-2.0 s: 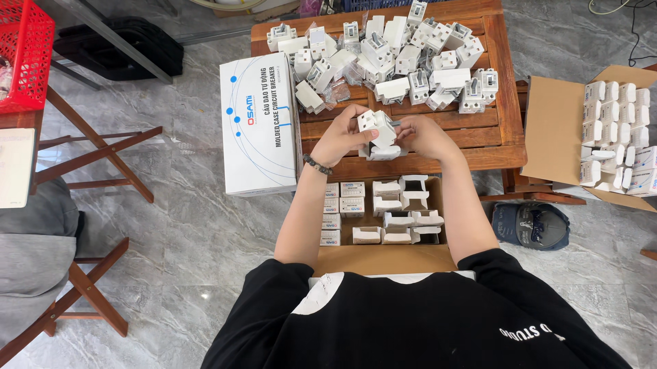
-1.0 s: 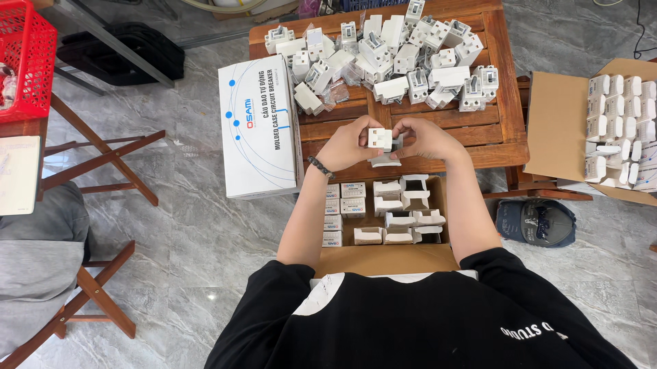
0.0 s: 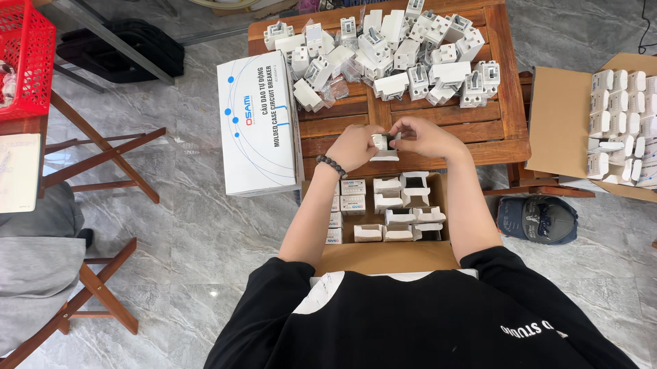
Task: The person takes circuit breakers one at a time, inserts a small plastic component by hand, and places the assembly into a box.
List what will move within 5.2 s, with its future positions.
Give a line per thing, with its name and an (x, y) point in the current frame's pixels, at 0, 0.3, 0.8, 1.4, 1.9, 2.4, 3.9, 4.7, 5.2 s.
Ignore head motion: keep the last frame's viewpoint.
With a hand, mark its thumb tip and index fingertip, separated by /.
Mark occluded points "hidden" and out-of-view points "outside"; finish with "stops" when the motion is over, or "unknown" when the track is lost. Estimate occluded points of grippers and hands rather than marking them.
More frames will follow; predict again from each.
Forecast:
small clear bag of screws: (338, 89) (338, 89) (338, 96) (352, 81) (400, 108) (417, 121) (419, 120) (409, 123) (409, 124)
left hand: (376, 149)/(383, 131) (351, 107)/(355, 91) (348, 124)/(347, 108) (344, 90)/(345, 80) (394, 118)/(393, 95) (397, 131)/(396, 113) (403, 142)/(411, 130) (396, 130)/(401, 125) (398, 132)/(394, 126)
right hand: (389, 146)/(392, 136) (393, 142)/(397, 121) (389, 175)/(391, 144) (390, 158)/(393, 130) (399, 107)/(403, 101) (424, 106)/(422, 110) (422, 115)/(417, 115) (412, 121)/(405, 122) (407, 125)/(406, 123)

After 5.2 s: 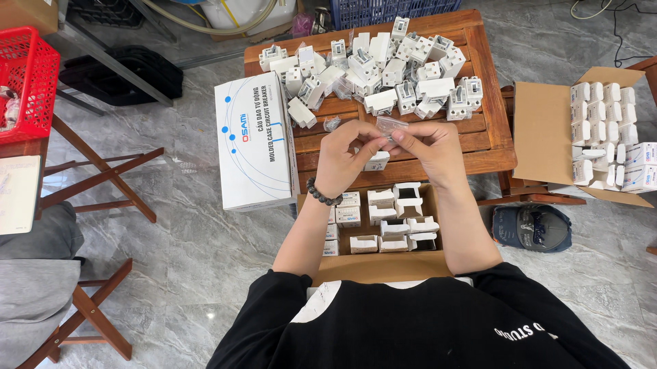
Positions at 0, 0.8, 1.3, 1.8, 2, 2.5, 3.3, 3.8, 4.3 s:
small white product box: (376, 161) (376, 161) (376, 161) (376, 161) (373, 154) (377, 155) (375, 150) stops
small clear bag of screws: (391, 129) (390, 136) (385, 132) (376, 117) (376, 125) (379, 148) hidden hidden hidden
left hand: (384, 139)/(380, 133) (379, 141)/(380, 132) (378, 134)/(375, 126) (369, 119)/(367, 113) (374, 123)/(375, 120) (373, 144)/(380, 143) (358, 124)/(362, 121) (350, 142)/(362, 124) (369, 158)/(376, 129)
right hand: (393, 133)/(392, 131) (400, 128)/(389, 128) (392, 132)/(388, 126) (388, 127)/(384, 127) (382, 146)/(384, 143) (383, 168)/(392, 151) (384, 166)/(389, 142) (375, 169)/(384, 126) (372, 166)/(375, 127)

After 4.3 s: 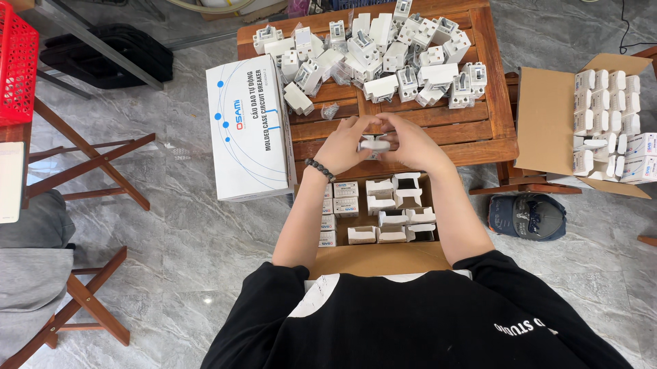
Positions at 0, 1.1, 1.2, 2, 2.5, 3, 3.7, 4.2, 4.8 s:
small white product box: (375, 145) (374, 145) (374, 145) (372, 148) (372, 149) (373, 151) (372, 146) (343, 189) (349, 220)
left hand: (370, 151)/(378, 121) (368, 134)/(371, 134) (368, 134)/(372, 133) (370, 137)/(372, 136) (365, 140)/(367, 135) (365, 137)/(368, 135) (376, 160)/(372, 135) (345, 197)/(341, 170) (347, 221)/(348, 201)
right hand: (374, 160)/(377, 119) (386, 134)/(382, 130) (385, 133)/(381, 130) (377, 141)/(378, 137) (380, 141)/(379, 137) (374, 148)/(378, 137) (375, 138)/(375, 134) (372, 206)/(371, 204) (372, 251)/(369, 251)

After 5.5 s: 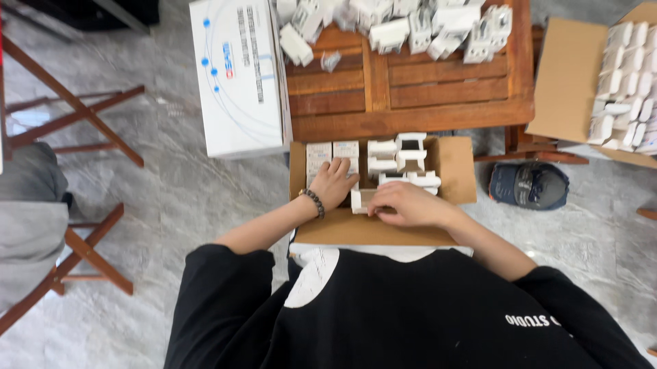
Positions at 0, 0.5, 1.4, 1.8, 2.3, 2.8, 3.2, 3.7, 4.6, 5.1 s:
small white product box: (364, 201) (381, 142) (394, 82) (382, 124) stops
white circuit breaker: (308, 17) (308, 17) (308, 17) (305, 8) (302, 5) outside (404, 30) (410, 45) (437, 60) (434, 58)
left hand: (353, 180)/(350, 179) (378, 148)/(370, 143) (370, 118)/(378, 94) outside (317, 24)/(310, 14) outside (414, 70)/outside (393, 87)/(385, 16) (416, 88)/(421, 25) (419, 86)/(429, 16)
right hand: (377, 215)/(374, 213) (389, 155)/(380, 155) (390, 130)/(388, 125) (389, 135)/(389, 129) (395, 121)/(390, 112) outside (417, 79)/outside (421, 66)/outside (403, 65)/(444, 26) (482, 71)/(445, 23)

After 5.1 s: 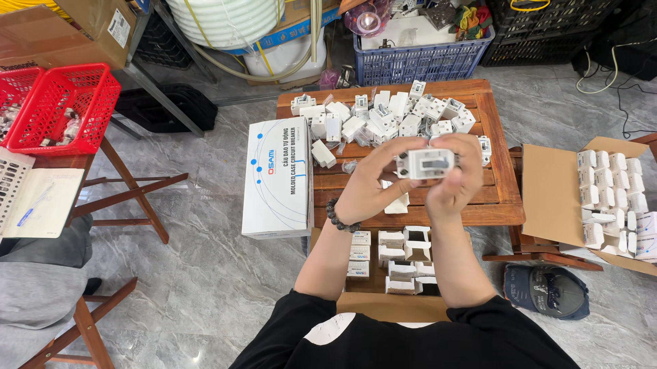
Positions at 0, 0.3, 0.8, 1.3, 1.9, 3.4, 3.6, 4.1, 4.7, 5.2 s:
white circuit breaker: (428, 164) (405, 167) (421, 166) (408, 166) (407, 162) (407, 166) (399, 164) (403, 164) (410, 162) (416, 169)
left hand: (419, 180)/(423, 141) (422, 174)/(406, 143) (385, 162)/(417, 147) (409, 170)/(406, 149) (424, 168)/(400, 146) (409, 183)/(387, 134) (406, 182)/(386, 133) (403, 178)/(388, 137) (411, 172)/(392, 136) (417, 184)/(384, 122)
right hand: (460, 173)/(434, 144) (438, 210)/(411, 151) (432, 195)/(426, 145) (394, 171)/(413, 149) (390, 162)/(412, 146) (429, 178)/(440, 147) (426, 170)/(418, 144) (437, 168)/(433, 146) (427, 174)/(440, 145) (453, 172)/(436, 149)

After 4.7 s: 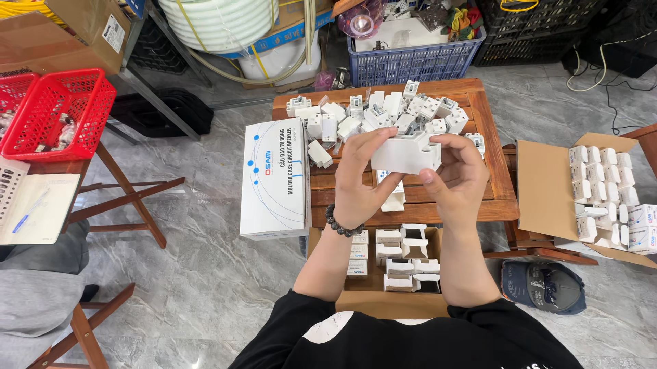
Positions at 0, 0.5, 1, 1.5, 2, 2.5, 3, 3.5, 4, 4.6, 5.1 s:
white circuit breaker: (407, 155) (413, 162) (409, 170) (405, 167) (395, 168) (408, 163) (423, 187) (421, 187) (422, 179) (413, 175) (417, 178)
left hand: (407, 167)/(388, 131) (413, 178)/(380, 118) (406, 186)/(395, 145) (404, 187)/(387, 146) (400, 195)/(377, 152) (376, 159)/(380, 154) (397, 194)/(401, 159) (400, 192)/(397, 167) (400, 191)/(394, 158) (393, 199)/(383, 145) (394, 203)/(389, 145)
right hand: (423, 169)/(436, 140) (448, 166)/(432, 145) (436, 157)/(409, 151) (422, 164)/(395, 165) (422, 173)/(385, 185) (450, 174)/(400, 201) (494, 179)/(435, 198) (425, 208)/(442, 184) (432, 209)/(440, 183) (425, 202)/(472, 162) (434, 210)/(441, 162)

